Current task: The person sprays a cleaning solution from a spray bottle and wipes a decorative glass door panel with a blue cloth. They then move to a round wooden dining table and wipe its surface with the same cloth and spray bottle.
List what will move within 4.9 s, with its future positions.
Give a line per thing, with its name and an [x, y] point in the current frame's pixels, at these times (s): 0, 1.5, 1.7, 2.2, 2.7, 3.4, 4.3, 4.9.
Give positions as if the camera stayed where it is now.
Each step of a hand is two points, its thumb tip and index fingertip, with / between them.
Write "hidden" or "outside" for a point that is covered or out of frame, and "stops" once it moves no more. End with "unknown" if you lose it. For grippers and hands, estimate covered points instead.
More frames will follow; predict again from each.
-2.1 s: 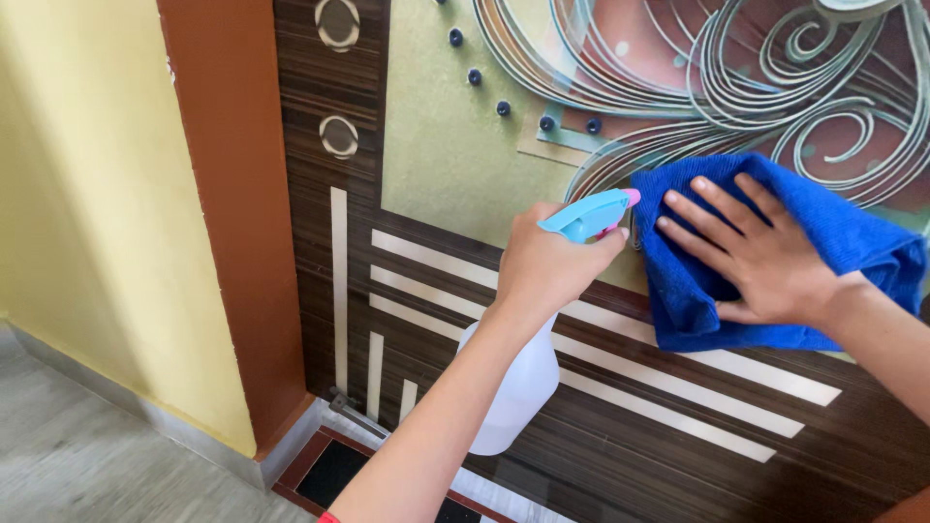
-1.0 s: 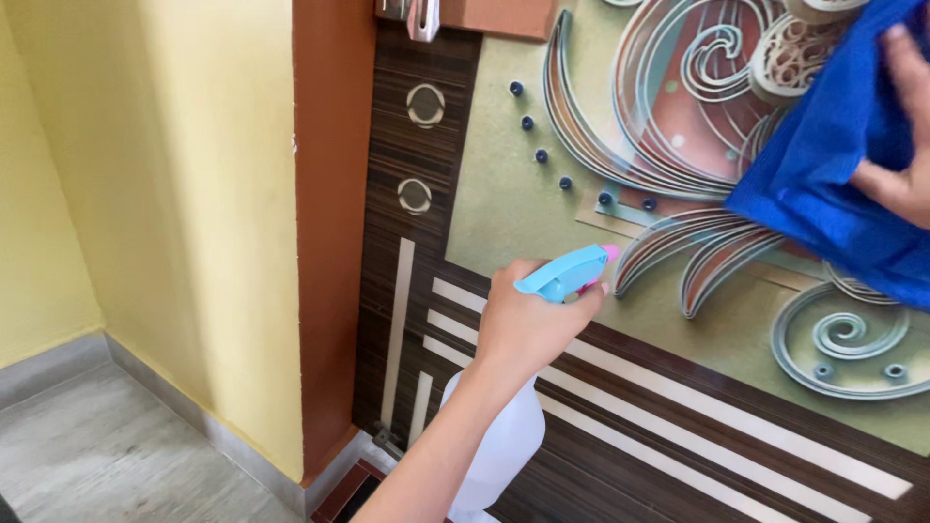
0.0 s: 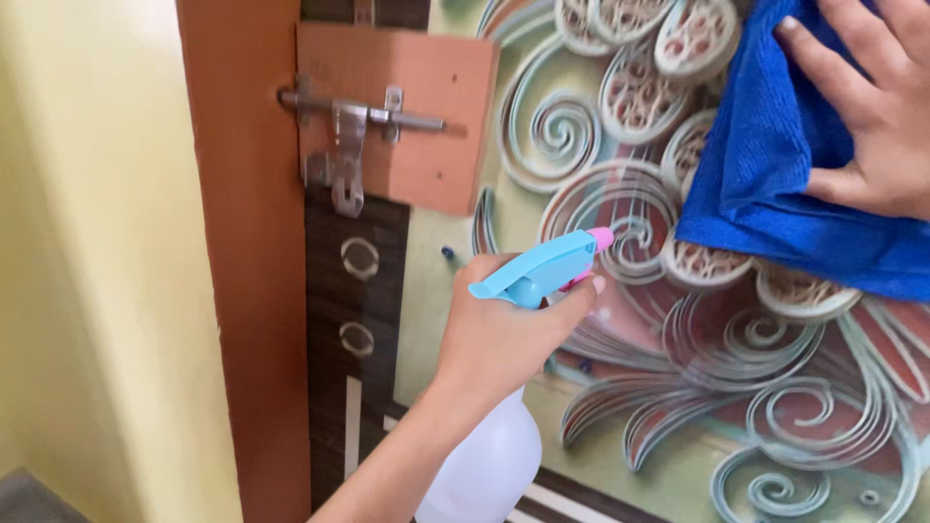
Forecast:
white spray bottle with blue and pink trigger head: [497, 407] outside outside outside outside outside hidden hidden
blue microfiber cloth: [821, 153] outside outside outside outside outside hidden hidden
left hand: [591, 288]/[583, 288] outside outside outside outside outside unknown
right hand: [763, 172]/[788, 22] outside outside outside outside outside unknown

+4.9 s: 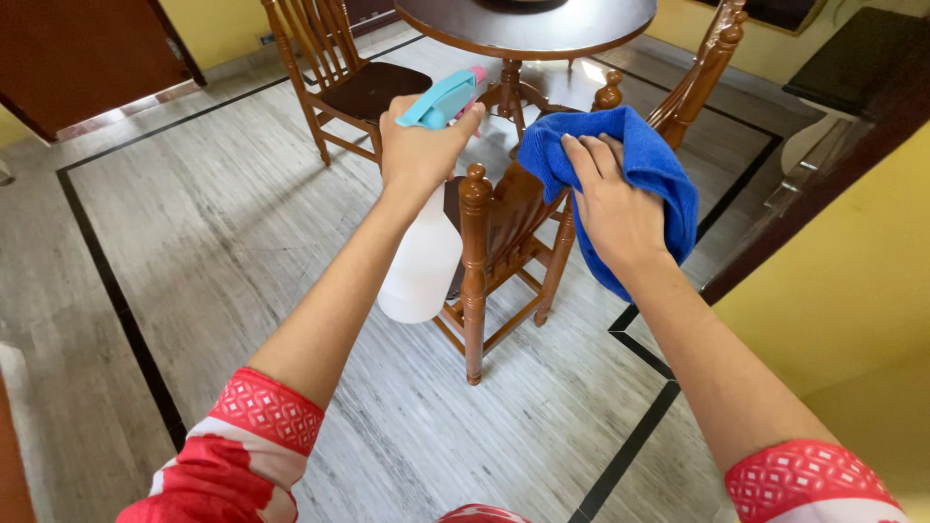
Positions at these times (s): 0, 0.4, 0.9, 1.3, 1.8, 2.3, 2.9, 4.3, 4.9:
white spray bottle with blue and pink trigger head: [426, 215] [422, 104] [514, 34] [547, 14] outside outside outside outside outside
blue microfiber cloth: [618, 192] [640, 81] outside outside outside outside outside outside outside
left hand: [481, 108]/[469, 128] outside/[456, 8] outside outside outside outside outside outside outside
right hand: [572, 183]/[565, 139] [596, 84]/[588, 33] outside outside outside outside outside outside outside

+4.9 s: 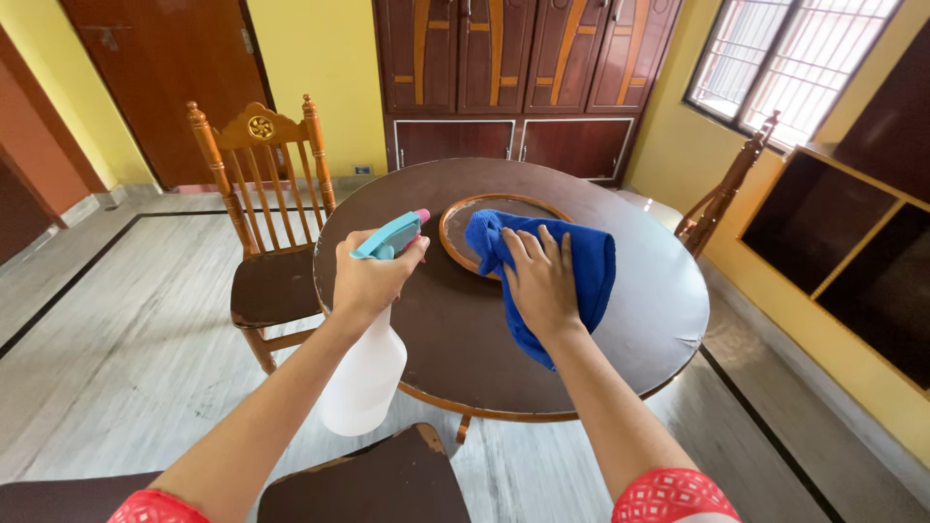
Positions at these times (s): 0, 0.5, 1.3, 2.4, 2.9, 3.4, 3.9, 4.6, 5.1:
white spray bottle with blue and pink trigger head: [369, 337] [431, 325] [418, 331] [499, 297] [565, 300] [553, 307] [512, 284] [510, 294] [553, 265]
blue microfiber cloth: [545, 279] [556, 264] [559, 281] [596, 254] [622, 285] [625, 281] [602, 313] [641, 311] [627, 279]
left hand: [425, 238]/[420, 253] [466, 231]/[459, 251] [455, 239]/[449, 250] [514, 211]/[510, 220] [565, 223]/[562, 241] [551, 242]/[549, 256] [531, 241]/[526, 253] [553, 271]/[549, 278] [560, 232]/[554, 234]
right hand: [505, 261]/[506, 227] [522, 252]/[522, 222] [524, 267]/[523, 237] [565, 245]/[562, 218] [605, 266]/[598, 252] [598, 289]/[594, 260] [585, 333]/[572, 311] [621, 306]/[622, 289] [605, 280]/[605, 263]

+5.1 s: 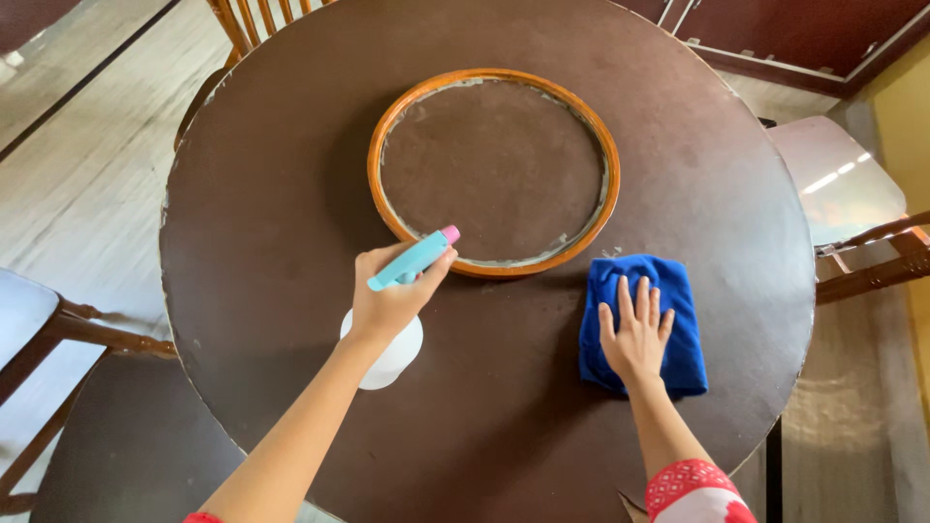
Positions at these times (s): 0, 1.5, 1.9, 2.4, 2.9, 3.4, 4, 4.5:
white spray bottle with blue and pink trigger head: [389, 317] [381, 344] [382, 347] [385, 349] [384, 351] [383, 351] [386, 347] [394, 342]
blue microfiber cloth: [641, 325] [625, 383] [511, 406] [516, 440] [622, 384] [503, 341] [530, 351] [593, 321]
left hand: [451, 251]/[447, 245] [406, 279]/[401, 269] [406, 283]/[403, 267] [406, 286]/[402, 268] [406, 288]/[405, 275] stops
right hand: [603, 308]/[625, 279] [585, 368]/[605, 332] [470, 409]/[478, 363] [473, 444]/[475, 396] [580, 367]/[603, 331] [464, 338]/[477, 298] [492, 352]/[493, 308] [556, 326]/[559, 284]

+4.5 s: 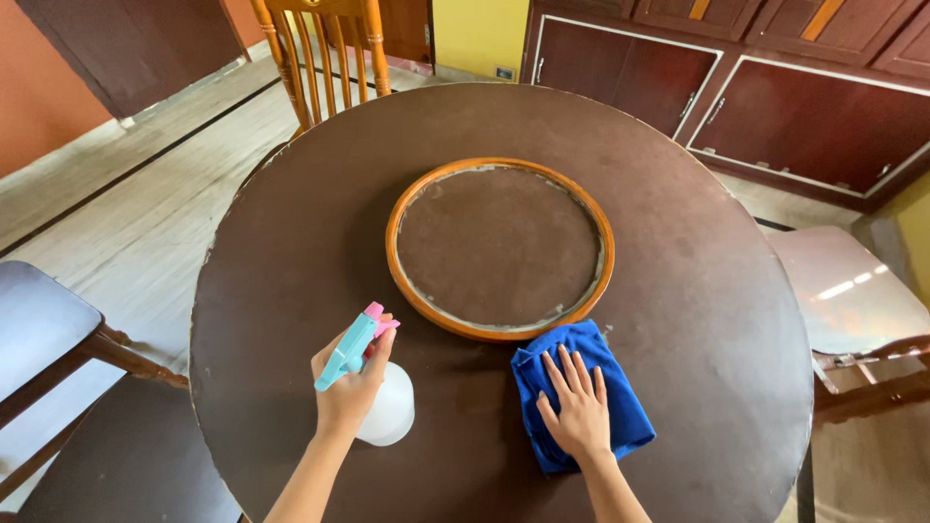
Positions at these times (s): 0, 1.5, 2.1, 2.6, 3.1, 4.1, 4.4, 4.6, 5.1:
white spray bottle with blue and pink trigger head: [373, 381] [414, 338] [410, 293] [403, 268] [429, 250] [407, 260] [408, 257] [411, 261] [403, 278]
blue microfiber cloth: [580, 395] [687, 360] [627, 296] [577, 279] [569, 245] [516, 214] [490, 243] [491, 267] [576, 277]
left hand: [393, 330]/[392, 320] [468, 275]/[452, 285] [449, 229]/[444, 234] [451, 219]/[447, 219] [458, 234]/[458, 221] [468, 214]/[464, 219] [465, 212]/[462, 214] [475, 220]/[470, 222] [474, 238]/[466, 245]
right hand: [543, 396]/[549, 353] [640, 371]/[668, 342] [618, 278]/[631, 255] [540, 275]/[576, 251] [534, 230]/[571, 211] [477, 218]/[498, 189] [451, 259]/[463, 220] [442, 282]/[457, 248] [547, 267]/[574, 243]

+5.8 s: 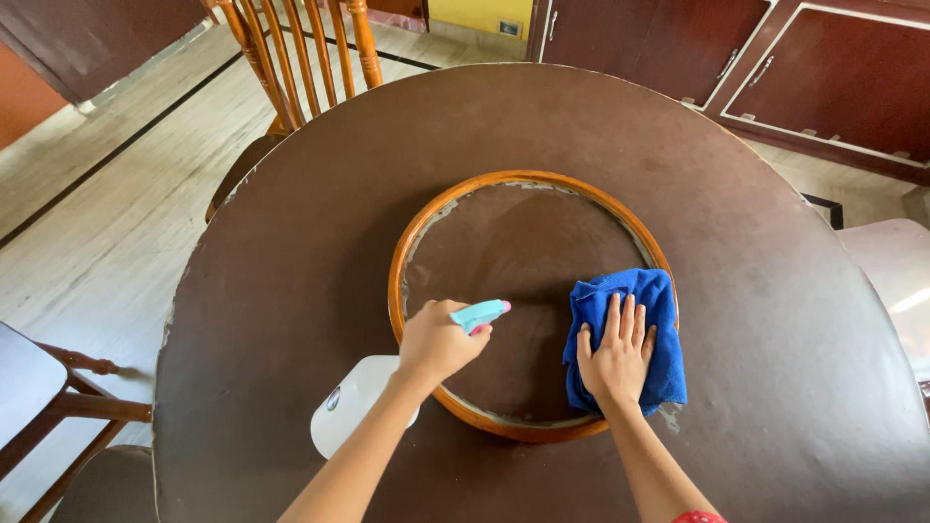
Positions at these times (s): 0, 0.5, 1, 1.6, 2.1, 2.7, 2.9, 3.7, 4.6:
white spray bottle with blue and pink trigger head: [395, 375] [391, 370] [370, 379] [372, 357] [370, 365] [421, 387] [466, 390] [523, 388] [715, 213]
blue microfiber cloth: [625, 341] [627, 340] [625, 323] [589, 255] [504, 288] [630, 334] [657, 325] [716, 287] [728, 218]
left hand: [485, 328]/[474, 333] [469, 325]/[461, 320] [450, 320]/[448, 317] [444, 310]/[438, 315] [453, 311]/[456, 298] [513, 330]/[510, 323] [552, 327]/[540, 335] [581, 333]/[569, 333] [768, 152]/[752, 135]
right hand: [586, 327]/[621, 295] [585, 326]/[621, 295] [584, 303]/[629, 279] [545, 239]/[588, 214] [458, 300]/[477, 252] [604, 330]/[612, 296] [647, 320]/[658, 287] [673, 278]/[688, 248] [695, 211]/[709, 186]

